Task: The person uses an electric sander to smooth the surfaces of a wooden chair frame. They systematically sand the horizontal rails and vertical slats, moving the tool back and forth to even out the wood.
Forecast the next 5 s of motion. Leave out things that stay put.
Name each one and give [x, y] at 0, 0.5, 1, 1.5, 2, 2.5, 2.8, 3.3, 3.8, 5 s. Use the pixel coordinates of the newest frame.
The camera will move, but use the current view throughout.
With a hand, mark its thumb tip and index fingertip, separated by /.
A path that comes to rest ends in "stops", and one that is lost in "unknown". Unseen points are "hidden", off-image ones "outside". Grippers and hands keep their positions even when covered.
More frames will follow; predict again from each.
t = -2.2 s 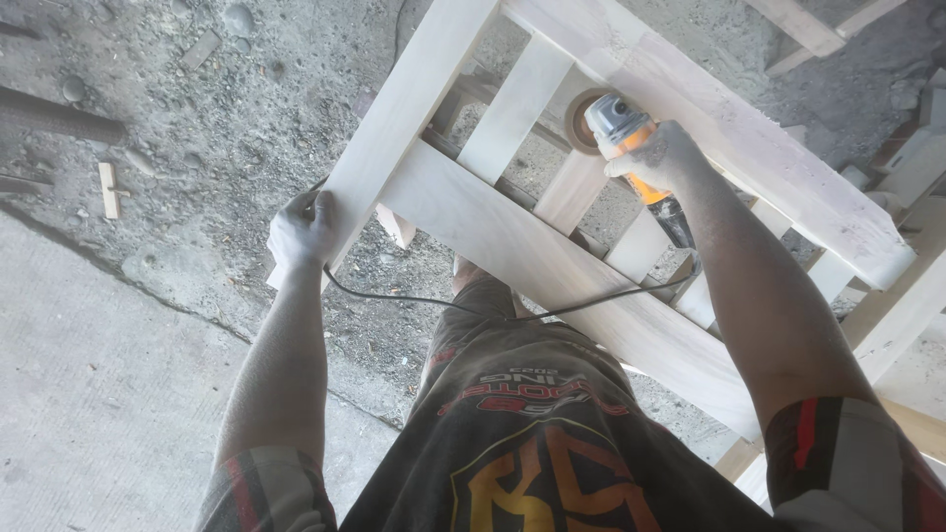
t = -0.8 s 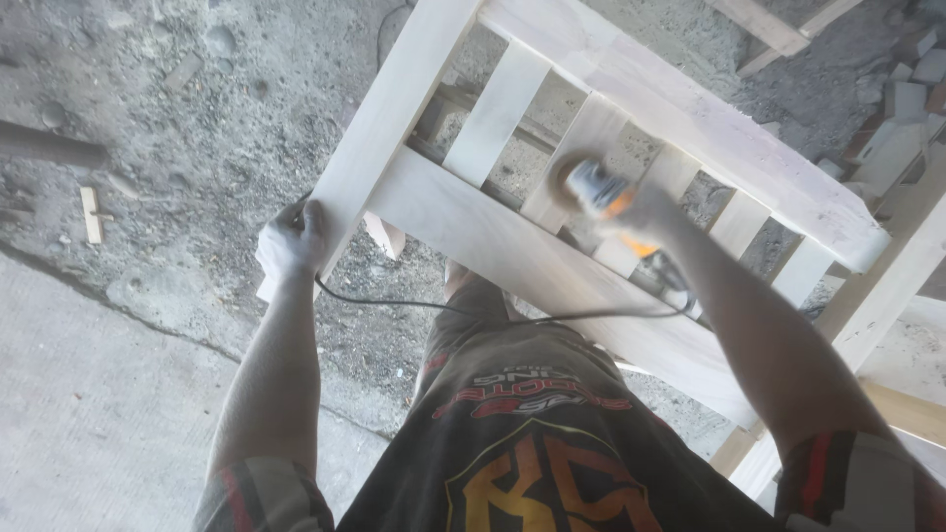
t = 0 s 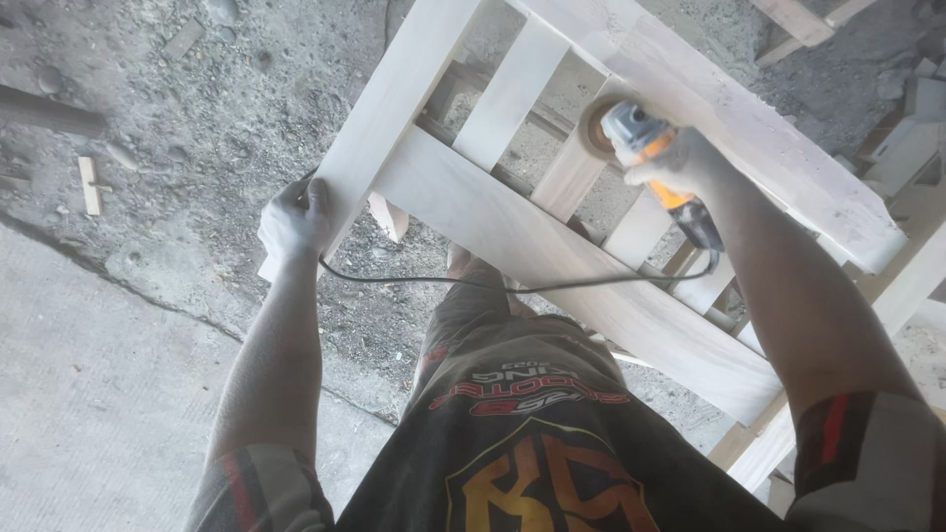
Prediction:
orange and grey corded disc sander: [656, 158] [651, 180] [654, 119] [628, 204] [638, 196] [619, 181] [662, 180] [630, 169] [657, 183] [542, 180]
left hand: [315, 181]/[314, 196] [313, 182]/[312, 192] [314, 180]/[316, 196] [317, 181]/[316, 190] [321, 178]/[320, 178] [327, 185]/[325, 184] [329, 194]/[325, 200] [334, 191]/[328, 192] [332, 197]/[323, 192] [299, 251]/[308, 257]
right hand: [624, 190]/[638, 166] [626, 214]/[635, 185] [632, 143]/[640, 115] [612, 237]/[617, 208] [619, 216]/[624, 186] [611, 221]/[621, 191] [641, 209]/[657, 189] [615, 212]/[618, 173] [635, 212]/[639, 181] [527, 206]/[536, 179]

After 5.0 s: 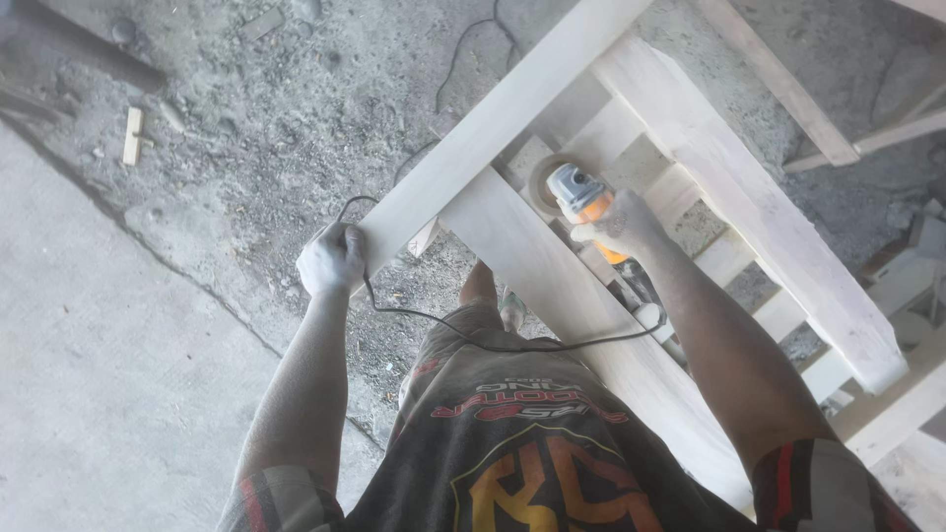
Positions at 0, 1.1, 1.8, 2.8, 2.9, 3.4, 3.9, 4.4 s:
orange and grey corded disc sander: [596, 216] [578, 214] [601, 209] [601, 181] [619, 170] [597, 177] [582, 218] [643, 153]
right hand: [577, 236]/[589, 214] [552, 230]/[570, 206] [575, 222]/[591, 194] [580, 198]/[592, 180] [585, 181]/[597, 164] [576, 193]/[590, 174] [562, 236]/[582, 215] [616, 181]/[637, 165]

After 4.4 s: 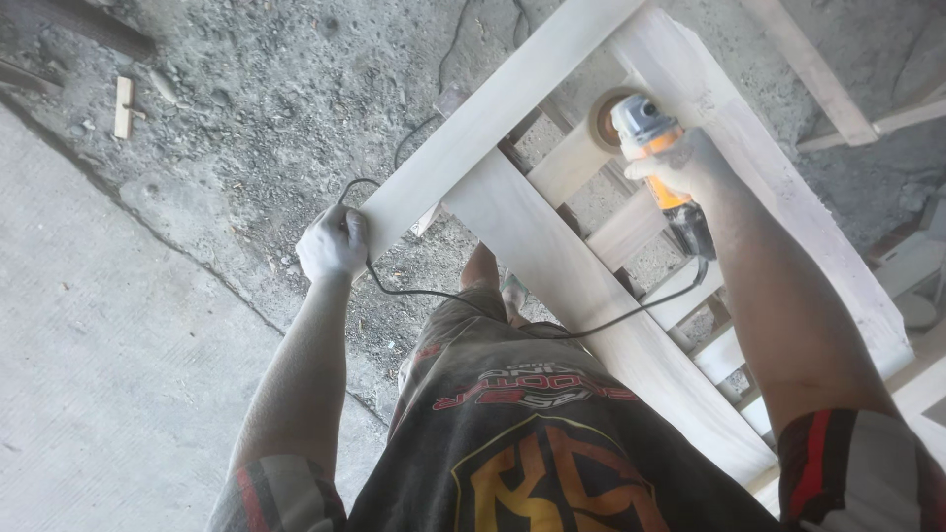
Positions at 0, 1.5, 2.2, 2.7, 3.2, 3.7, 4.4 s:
orange and grey corded disc sander: [659, 152] [623, 185] [643, 161] [639, 138] [644, 127] [608, 183] [623, 143]
left hand: [349, 212]/[350, 226] [348, 213]/[349, 227] [346, 214]/[347, 227] [336, 195]/[338, 208] [331, 192]/[335, 205] [330, 183]/[334, 201] [328, 191]/[331, 205]
right hand: [629, 180]/[652, 165] [605, 211]/[620, 186] [620, 184]/[636, 161] [619, 171]/[638, 144] [622, 159]/[640, 142] [589, 207]/[606, 188] [600, 165]/[621, 146]

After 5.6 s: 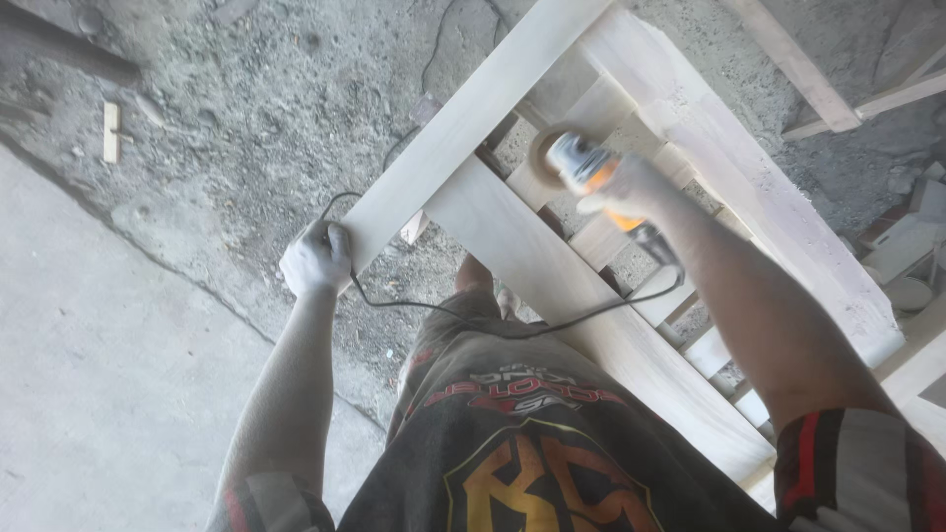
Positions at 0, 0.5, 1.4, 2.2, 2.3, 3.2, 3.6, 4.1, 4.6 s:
orange and grey corded disc sander: [602, 182] [603, 180] [637, 184] [674, 277] [692, 252] [670, 281] [664, 281] [682, 301] [677, 298]
left hand: [330, 219]/[336, 233] [336, 219]/[338, 238] [331, 214]/[330, 227] [422, 134]/[406, 97] [416, 141]/[402, 100] [412, 153]/[410, 104] [408, 157]/[410, 104] [408, 158]/[410, 105] [408, 165]/[409, 114]
right hand: [581, 208]/[595, 177] [591, 208]/[604, 163] [616, 212]/[637, 184] [653, 296]/[671, 281] [666, 275]/[682, 260] [644, 298]/[659, 285] [642, 296]/[657, 285] [656, 316]/[672, 307] [650, 315]/[667, 304]

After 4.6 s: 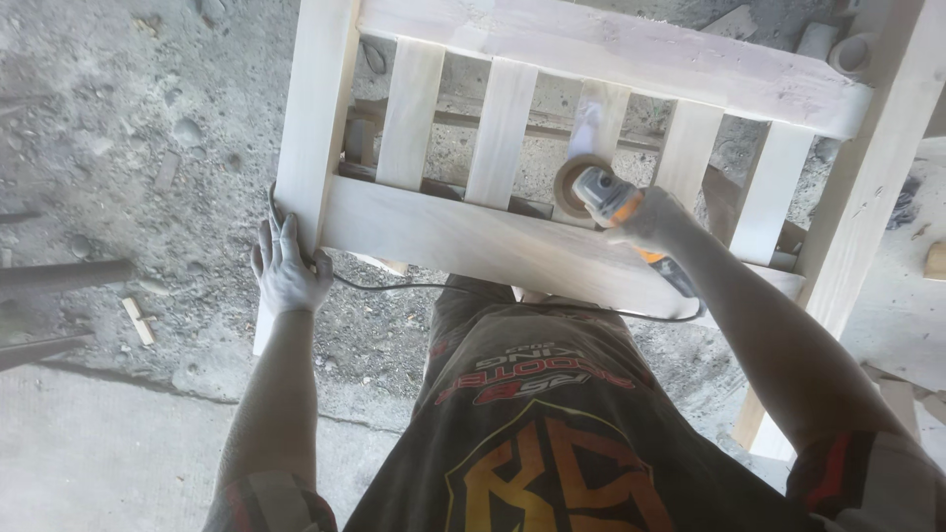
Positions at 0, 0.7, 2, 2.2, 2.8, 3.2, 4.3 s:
orange and grey corded disc sander: [627, 213] [641, 231] [636, 161] [617, 210] [650, 141] [620, 125] [626, 166]
right hand: [608, 246]/[625, 222] [618, 260]/[641, 232] [614, 199]/[619, 164] [603, 243]/[612, 209] [630, 180]/[643, 147] [613, 163]/[622, 137] [614, 204]/[622, 172]

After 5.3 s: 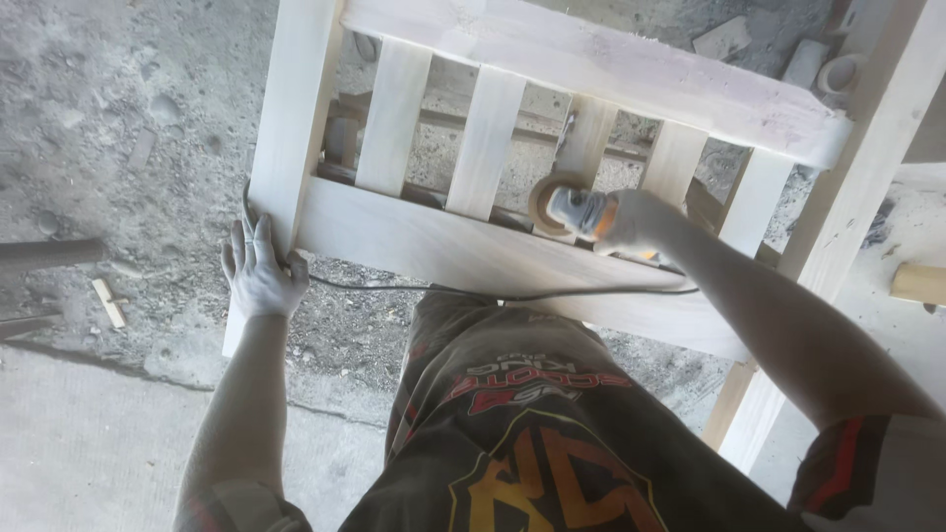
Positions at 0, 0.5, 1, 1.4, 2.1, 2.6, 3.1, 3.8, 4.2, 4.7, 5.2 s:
orange and grey corded disc sander: [605, 219] [641, 152] [616, 187] [600, 227] [588, 222] [586, 225] [629, 153] [612, 176] [629, 146] [597, 203] [587, 203]
right hand: [600, 257]/[599, 219] [615, 185]/[634, 163] [593, 226]/[603, 194] [584, 257]/[597, 226] [573, 248]/[586, 221] [570, 251]/[582, 223] [603, 178]/[624, 156] [589, 211]/[604, 181] [606, 181]/[619, 147] [586, 237]/[604, 207] [575, 233]/[591, 199]

